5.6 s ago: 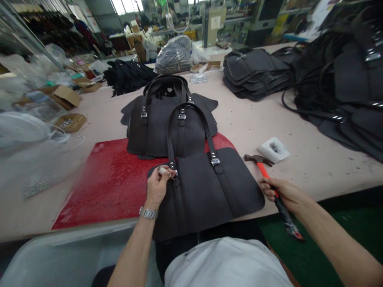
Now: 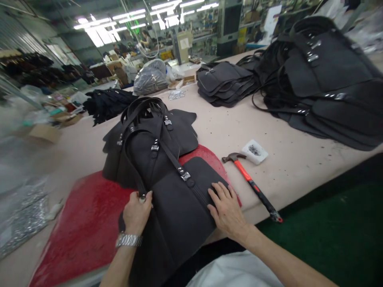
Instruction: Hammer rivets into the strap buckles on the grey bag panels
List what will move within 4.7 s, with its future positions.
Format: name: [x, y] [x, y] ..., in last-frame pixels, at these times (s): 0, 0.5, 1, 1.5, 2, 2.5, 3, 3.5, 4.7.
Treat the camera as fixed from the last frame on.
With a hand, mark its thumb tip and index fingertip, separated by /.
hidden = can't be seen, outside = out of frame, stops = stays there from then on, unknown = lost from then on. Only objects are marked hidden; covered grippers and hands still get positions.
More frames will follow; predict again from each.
claw hammer with orange and black handle: [251, 183] [251, 183] [251, 183] [251, 182] [253, 185] [253, 187] [251, 185] [251, 186] [218, 187]
small metal rivet setting punch: [142, 199] [145, 208] [135, 199] [180, 175] [174, 178] [177, 177] [179, 177] [180, 177] [186, 180]
grey bag panel with buckled strap: [174, 217] [178, 226] [174, 216] stops
left hand: [150, 194]/[141, 196] [150, 199]/[143, 202] [144, 192]/[136, 195] [184, 173]/[182, 171] [176, 174]/[175, 174] [178, 176]/[177, 174] [185, 177]/[182, 176] [184, 176]/[183, 175] [191, 183]/[191, 180]
right hand: [212, 205]/[208, 191] [208, 213]/[207, 201] [203, 205]/[199, 193] [256, 180]/[261, 173] [247, 185]/[252, 188] [244, 185]/[249, 189] [244, 186]/[248, 188] [243, 183]/[246, 188] [221, 186]/[228, 192]

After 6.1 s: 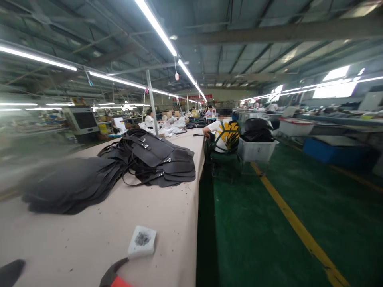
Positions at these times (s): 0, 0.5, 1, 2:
grey bag panel with buckled strap: [11, 273] outside hidden hidden

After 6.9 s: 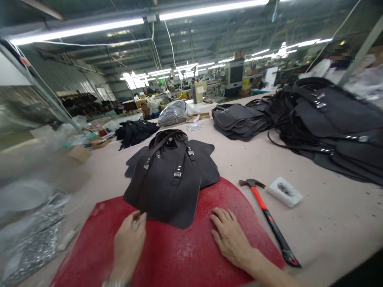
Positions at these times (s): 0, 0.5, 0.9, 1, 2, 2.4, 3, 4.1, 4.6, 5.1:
claw hammer with orange and black handle: [267, 216] [267, 216] [267, 216] [267, 216] [268, 211] [272, 211] [259, 193] [287, 215] [281, 218] [281, 218]
small metal rivet setting punch: hidden hidden hidden hidden [205, 203] [206, 204] [213, 207] [214, 208] [217, 204] [210, 207]
grey bag panel with buckled strap: [163, 191] [173, 200] [182, 208] [187, 231] [201, 248] [201, 248] [201, 248] [201, 248] [201, 248] [202, 253]
right hand: [218, 230]/[210, 217] [217, 227]/[209, 213] [223, 219]/[221, 207] [227, 228]/[224, 213] [270, 216]/[269, 211] [265, 207]/[264, 209] [258, 202]/[264, 208] [274, 210]/[274, 210] [220, 229]/[216, 210] unknown

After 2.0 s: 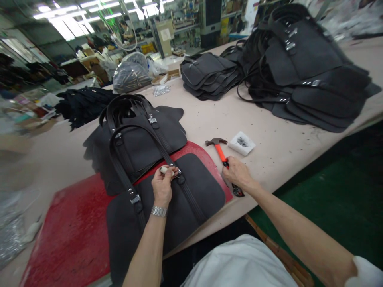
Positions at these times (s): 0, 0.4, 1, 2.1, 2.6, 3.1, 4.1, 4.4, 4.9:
claw hammer with orange and black handle: [226, 163] [227, 163] [201, 152] [236, 164] [231, 168] [231, 168] [229, 168] [176, 185] [145, 214]
small metal rivet setting punch: [166, 170] [168, 171] [174, 172] [175, 173] [177, 169] [154, 176] [129, 211] [131, 210] [134, 210]
grey bag panel with buckled strap: [165, 209] [165, 209] [165, 209] [165, 209] [165, 209] [165, 212] [166, 217] stops
left hand: [172, 168]/[169, 167] [173, 169]/[170, 168] [181, 174]/[179, 171] [182, 174]/[180, 171] [186, 165]/[187, 166] [168, 183]/[167, 172] [137, 208]/[131, 206] [138, 209]/[137, 205] [138, 210]/[138, 205]
right hand: [226, 168]/[226, 164] [222, 161]/[222, 163] [201, 162]/[209, 165] [229, 163]/[229, 162] [184, 187]/[181, 173] unknown

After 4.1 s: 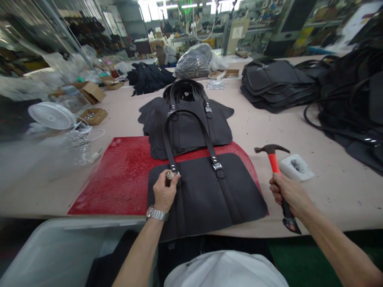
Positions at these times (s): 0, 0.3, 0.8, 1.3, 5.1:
claw hammer with orange and black handle: [279, 183] [239, 171] [204, 182] [215, 179] [266, 174]
small metal rivet setting punch: [171, 175] [173, 175] [174, 177] [174, 175] [182, 101]
left hand: [177, 176]/[172, 172] [179, 177]/[177, 173] [178, 177]/[179, 174] [179, 177]/[179, 174] [186, 102]/[178, 103]
right hand: [274, 173]/[274, 181] [231, 173]/[236, 180] [203, 178]/[210, 183] [213, 182]/[220, 186] [215, 179]/[215, 164]

